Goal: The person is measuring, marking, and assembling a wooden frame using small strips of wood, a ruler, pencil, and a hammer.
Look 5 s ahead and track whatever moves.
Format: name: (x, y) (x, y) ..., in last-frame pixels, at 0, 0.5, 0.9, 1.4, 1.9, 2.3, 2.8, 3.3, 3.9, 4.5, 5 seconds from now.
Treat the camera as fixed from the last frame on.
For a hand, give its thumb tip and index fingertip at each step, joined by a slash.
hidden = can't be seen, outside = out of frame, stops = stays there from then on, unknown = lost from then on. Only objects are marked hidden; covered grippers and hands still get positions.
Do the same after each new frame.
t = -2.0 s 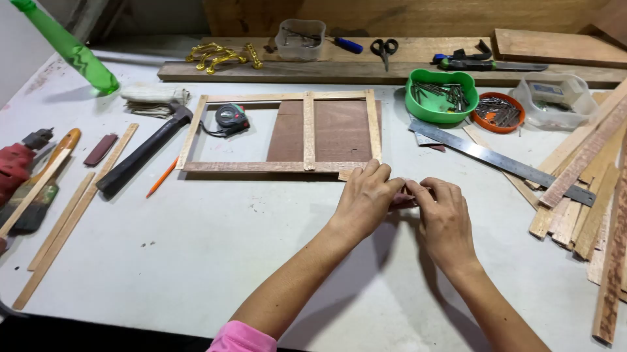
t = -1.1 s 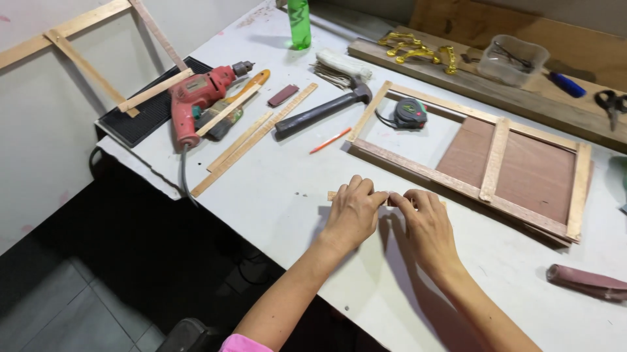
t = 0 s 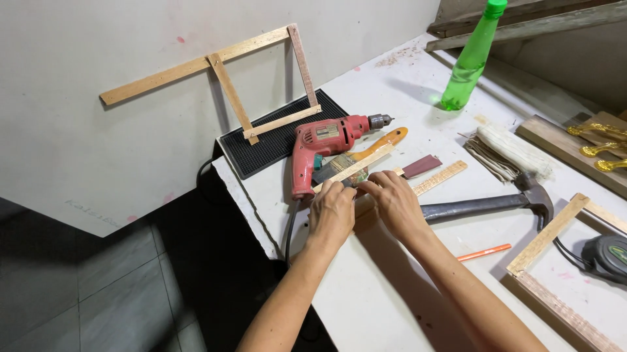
left hand: (350, 198)/(352, 193) (344, 198)/(348, 199) (346, 198)/(350, 199) (419, 217)/(420, 216) (564, 292)/(563, 289) outside outside outside outside outside outside
right hand: (378, 198)/(361, 184) (372, 189)/(360, 176) (374, 191)/(363, 180) (438, 224)/(428, 204) (568, 303)/(575, 279) outside outside outside outside outside outside

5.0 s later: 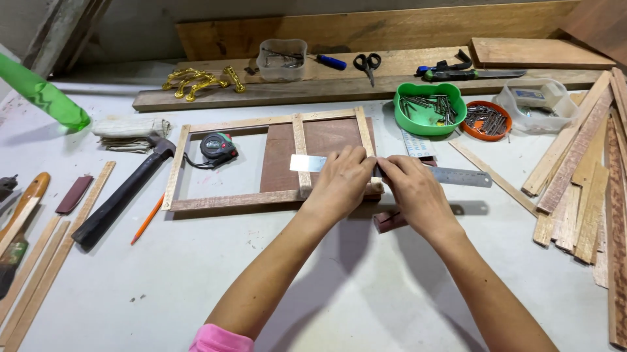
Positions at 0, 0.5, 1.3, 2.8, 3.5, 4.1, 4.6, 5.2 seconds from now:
steel ruler: (386, 170) (338, 184) (302, 208) (307, 209) (307, 209) (307, 209) (316, 213) (319, 216)
orange pencil: (148, 218) (148, 218) (148, 218) (148, 218) (161, 194) (175, 166) (305, 193) (318, 213)
left hand: (367, 180)/(371, 165) (314, 190)/(319, 176) (276, 213)/(286, 201) (180, 209)/(183, 200) (139, 221)/(137, 215) (170, 190)/(168, 171) (299, 208)/(293, 198) (310, 219)/(306, 214)
right hand: (391, 182)/(381, 158) (343, 196)/(329, 173) (324, 217)/(302, 196) (202, 223)/(186, 200) (155, 226)/(134, 206) (201, 203)/(190, 183) (317, 213)/(315, 202) (329, 225)/(330, 215)

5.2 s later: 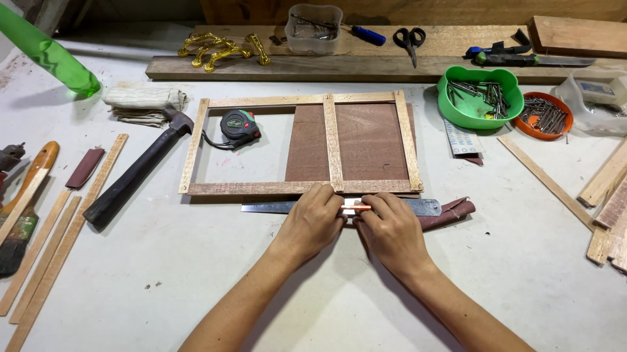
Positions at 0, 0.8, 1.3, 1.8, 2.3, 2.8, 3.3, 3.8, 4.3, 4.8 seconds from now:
steel ruler: (345, 207) (346, 207) (314, 153) (371, 130) (379, 171) (368, 187) (383, 178) (377, 186) (400, 189) (389, 191)
orange pencil: (349, 207) (346, 219) (330, 221) (333, 204) (334, 193) (331, 194) (340, 205) (341, 206) (376, 254) (361, 234)
left hand: (339, 214)/(336, 209) (331, 215)/(331, 219) (340, 205)/(326, 195) (346, 191)/(344, 176) (345, 196)/(350, 189) (331, 203)/(340, 197) (346, 211)/(349, 203) (358, 215)/(361, 208) (364, 230)/(374, 213) (358, 220)/(359, 200)
right hand: (361, 222)/(363, 211) (374, 218)/(366, 213) (370, 207)/(367, 193) (365, 207)/(362, 194) (375, 210)/(369, 200) (385, 205)/(378, 200) (383, 204)/(383, 192) (388, 201)/(390, 178) (397, 211)/(392, 175) (396, 205)/(388, 180)

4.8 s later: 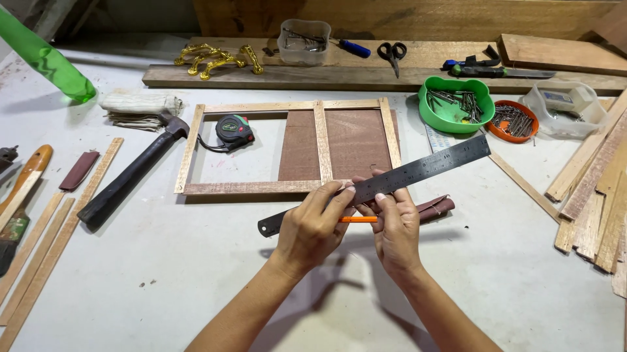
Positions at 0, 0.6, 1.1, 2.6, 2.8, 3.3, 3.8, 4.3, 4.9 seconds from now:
steel ruler: (376, 186) (341, 193) (328, 197) (316, 193) (316, 191) stops
orange pencil: (351, 219) (327, 207) (316, 208) (304, 194) (306, 194) (308, 197) (324, 165) (331, 161) (328, 158)
left hand: (348, 207)/(348, 187) (318, 209)/(329, 185) (307, 212)/(317, 188) (300, 205)/(306, 187) (299, 204)/(307, 186) (298, 204)/(306, 186) (336, 172)/(320, 163) (334, 172)/(323, 154) (335, 172)/(324, 152)
right hand: (382, 194)/(375, 172) (364, 206)/(354, 211) (356, 210)/(344, 215) (360, 200)/(343, 183) stops

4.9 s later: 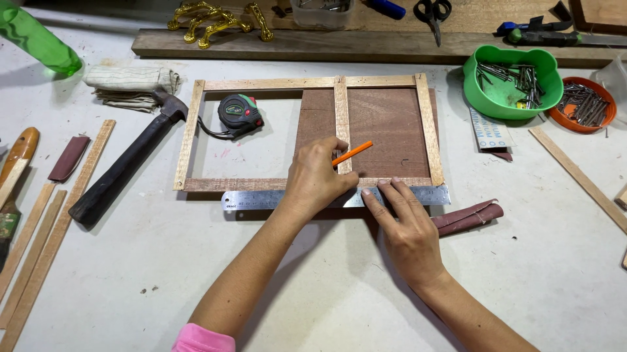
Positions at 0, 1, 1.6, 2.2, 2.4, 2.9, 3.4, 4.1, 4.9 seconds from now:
orange pencil: (347, 156) (344, 156) (315, 148) (333, 162) (339, 160) (340, 159) (343, 160) (321, 161) (305, 155)
left hand: (355, 175)/(342, 149) (354, 176)/(339, 151) (318, 160)/(318, 145) (354, 178)/(329, 157) (351, 176)/(331, 158) (348, 174)/(334, 171) (355, 175)/(334, 171) (327, 171)/(320, 158) (315, 152)/(324, 159)

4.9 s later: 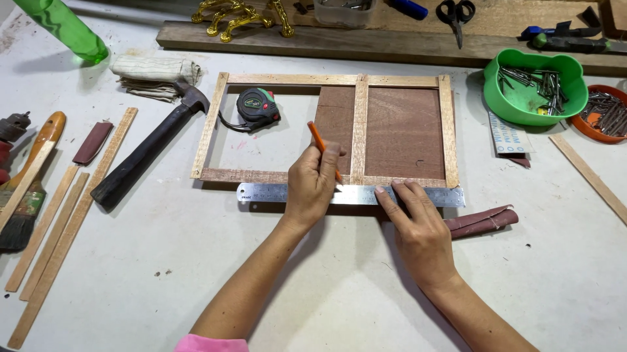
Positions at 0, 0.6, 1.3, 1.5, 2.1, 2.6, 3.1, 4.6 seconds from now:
steel ruler: (351, 195) (351, 194) (352, 195) (353, 196) (354, 195) (353, 195) (354, 196) (488, 213)
orange pencil: (324, 152) (328, 167) (324, 171) (320, 170) (323, 168) (320, 167) (315, 163) (452, 231)
left hand: (335, 148)/(342, 157) (341, 155)/(338, 160) (344, 169)/(337, 169) (340, 177)/(333, 174) (343, 176)/(333, 175) (342, 175)/(333, 173) (336, 166)/(333, 161) (469, 227)/(483, 204)
right hand: (405, 212)/(379, 188) (400, 209)/(378, 189) (403, 211)/(380, 188) (404, 211)/(381, 190) (405, 209)/(381, 190) (405, 211)/(380, 190) (407, 212)/(381, 189) (540, 256)/(527, 216)

